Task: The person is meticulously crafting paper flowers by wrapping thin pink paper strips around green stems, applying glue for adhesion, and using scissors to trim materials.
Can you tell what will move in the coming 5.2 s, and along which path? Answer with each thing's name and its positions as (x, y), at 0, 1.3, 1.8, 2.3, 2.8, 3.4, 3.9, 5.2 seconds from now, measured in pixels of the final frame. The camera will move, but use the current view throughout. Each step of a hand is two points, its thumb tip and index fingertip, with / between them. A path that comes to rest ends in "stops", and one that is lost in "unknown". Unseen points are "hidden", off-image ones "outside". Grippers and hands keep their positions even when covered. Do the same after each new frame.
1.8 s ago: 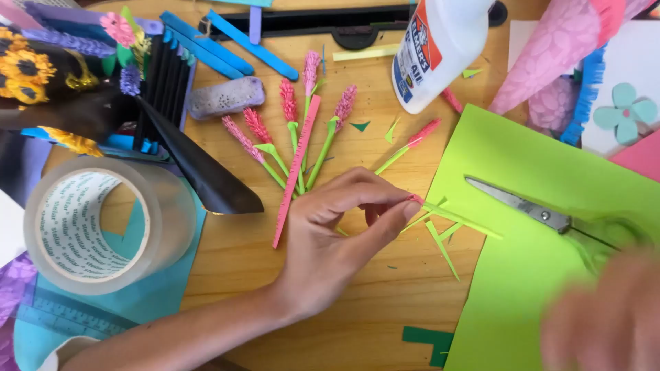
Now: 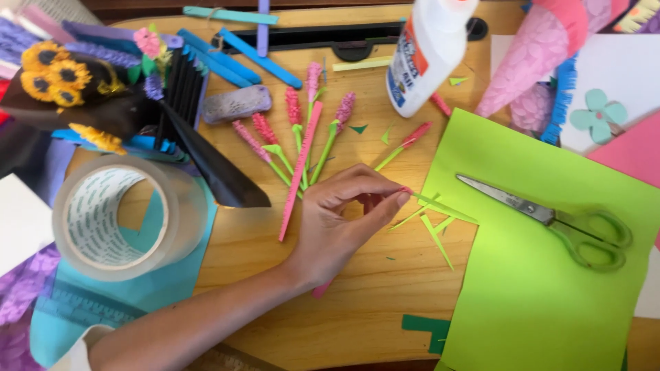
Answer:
fringed pink paper strip: (369, 206) (364, 207) (368, 208) (341, 267) (361, 252) (368, 238) (376, 242) (385, 242)
thin green paper stem: (443, 208) (440, 210) (420, 199) (448, 203) stops
left hand: (405, 201)/(409, 197) (402, 202)/(406, 195) (404, 204)/(406, 195) (401, 200)/(406, 187) (404, 201)/(403, 178) (402, 198)/(403, 184) (399, 198)/(404, 182) (403, 200)/(406, 202)

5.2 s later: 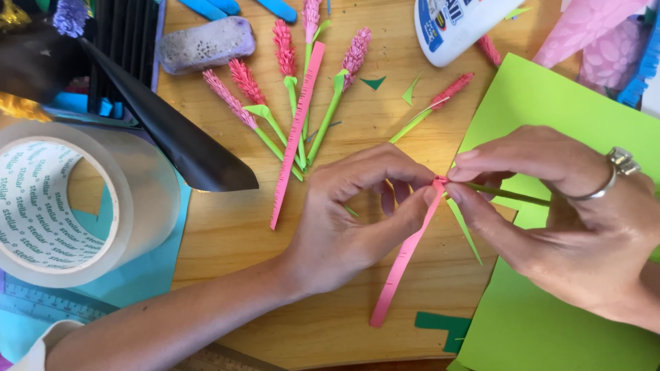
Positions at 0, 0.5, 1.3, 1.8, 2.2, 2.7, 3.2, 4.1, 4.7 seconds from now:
fringed pink paper strip: (406, 249) (411, 245) (413, 238) (405, 235) (407, 232) (407, 235) (399, 234) (406, 230) (412, 232)
left hand: (435, 192)/(438, 194) (436, 192)/(440, 187) (433, 185)/(438, 181) (437, 189)/(442, 172) (434, 189)/(437, 170) stops
right hand: (449, 190)/(470, 156) (444, 196)/(459, 185) (460, 184)/(453, 155) (463, 178)/(469, 147) (457, 174)/(471, 145) (448, 175)/(471, 154) (450, 188)/(466, 155) (453, 176)/(475, 148) (458, 190)/(456, 195)

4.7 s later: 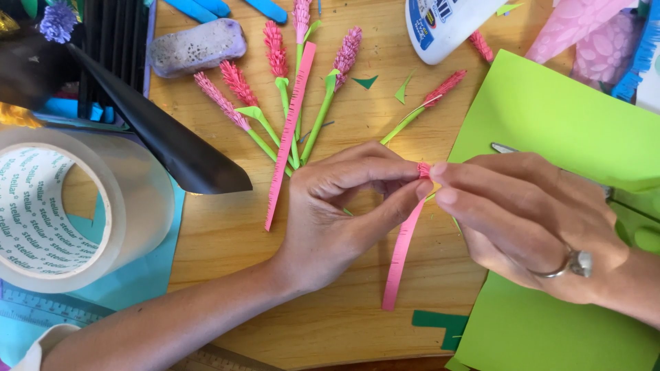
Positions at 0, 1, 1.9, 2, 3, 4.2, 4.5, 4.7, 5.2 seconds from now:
fringed pink paper strip: (405, 233) (396, 226) (393, 224) (395, 225) (392, 221) (404, 218) stops
thin green paper stem: hidden (482, 181) (479, 174) (480, 177) (447, 171) (442, 165) (442, 166) (445, 166) (456, 169)
left hand: (425, 192)/(428, 175) (424, 187)/(426, 174) (423, 188)/(426, 164) stops
right hand: (451, 190)/(449, 194) (441, 181)/(466, 139) (441, 171)/(457, 145) (440, 176)/(447, 156) (464, 186)/(464, 124) (452, 177)/(469, 115) (451, 179)/(474, 116) (448, 181)/(474, 116) (444, 181)/(471, 115)

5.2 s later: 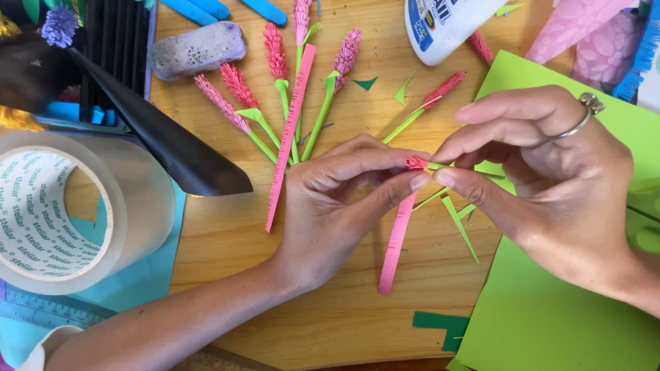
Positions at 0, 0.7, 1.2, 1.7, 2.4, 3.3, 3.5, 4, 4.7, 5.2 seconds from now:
fringed pink paper strip: (402, 218) (399, 218) (396, 214) (396, 211) (396, 211) (399, 211) (397, 211) (385, 213) (387, 207) (395, 204)
thin green paper stem: (454, 169) (460, 179) (442, 167) (445, 158) (443, 158) (443, 165) (443, 168) (441, 169) (444, 160) (441, 151)
left hand: (422, 187)/(422, 164) (418, 183)/(421, 161) (421, 184)/(423, 150) (422, 184)/(421, 153) (421, 183)/(417, 155) (423, 185)/(421, 155) (423, 184)/(418, 161) (415, 178)/(415, 158) (415, 178)/(415, 145) (417, 182)/(415, 148)
right hand: (442, 182)/(468, 116) (439, 192)/(437, 127) (456, 181)/(447, 116) (457, 175)/(466, 104) (448, 176)/(466, 107) (440, 182)/(458, 118) (438, 183)/(458, 118) (452, 192)/(436, 125) (460, 182)/(453, 109) (453, 169)/(463, 102)

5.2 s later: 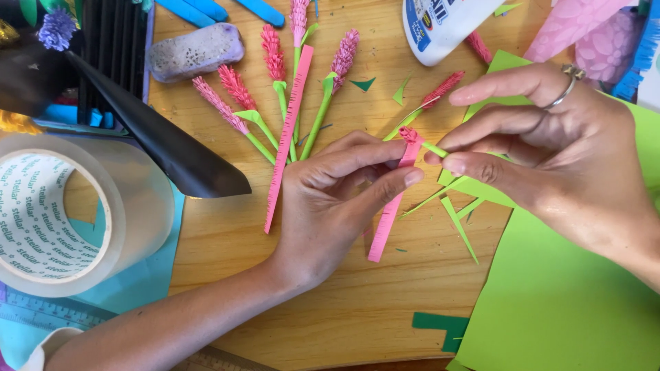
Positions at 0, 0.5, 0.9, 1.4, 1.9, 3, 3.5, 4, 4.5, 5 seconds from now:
fringed pink paper strip: (393, 204) (393, 205) (393, 207) (387, 208) (382, 206) (391, 206) (380, 199) (390, 192) stops
thin green paper stem: (439, 151) (437, 155) (437, 160) (435, 169) (439, 163) (441, 162) (434, 170) (439, 151) stops
left hand: (415, 182)/(413, 148) (417, 181)/(413, 153) (415, 181)/(413, 151) (411, 177)/(415, 153) (411, 176)/(410, 146) (414, 179)/(415, 151) (402, 167)/(408, 157) (405, 171)/(405, 145) stops
right hand: (452, 169)/(461, 102) (441, 175)/(461, 103) (433, 176)/(455, 108) (432, 189)/(442, 123) (458, 181)/(439, 117) (434, 181)/(447, 111) (464, 188)/(436, 114) (467, 177)/(448, 108) (459, 172)/(457, 100) (456, 168)/(469, 96)

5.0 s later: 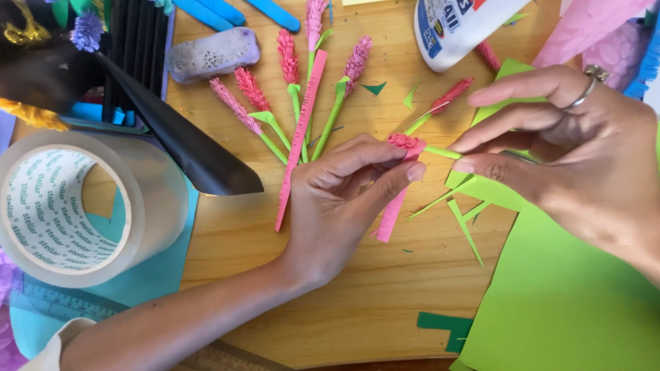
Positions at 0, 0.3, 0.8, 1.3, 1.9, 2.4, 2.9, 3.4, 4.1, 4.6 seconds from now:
fringed pink paper strip: (397, 199) (398, 200) (400, 200) (397, 198) (395, 198) (414, 161) (417, 157) (416, 157) (415, 160) (410, 159)
thin green paper stem: (445, 154) (445, 157) (447, 162) (444, 170) (442, 173) (449, 158) (449, 148) (446, 152) (446, 160) (442, 171)
left hand: (416, 176)/(413, 156) (417, 174)/(417, 156) (420, 176)/(420, 154) (415, 171)/(421, 159) (416, 174)/(420, 159) (423, 181)/(418, 150) (425, 180)/(424, 149) (423, 182)/(420, 152) (424, 182)/(421, 156) (422, 175)/(425, 157)
right hand: (463, 173)/(476, 103) (455, 176)/(477, 111) (456, 175)/(476, 118) (468, 192)/(455, 120) (466, 190)/(445, 129) (475, 176)/(460, 113) (471, 168)/(473, 107) (465, 174)/(476, 112) (453, 180)/(475, 124) (445, 193)/(464, 132)

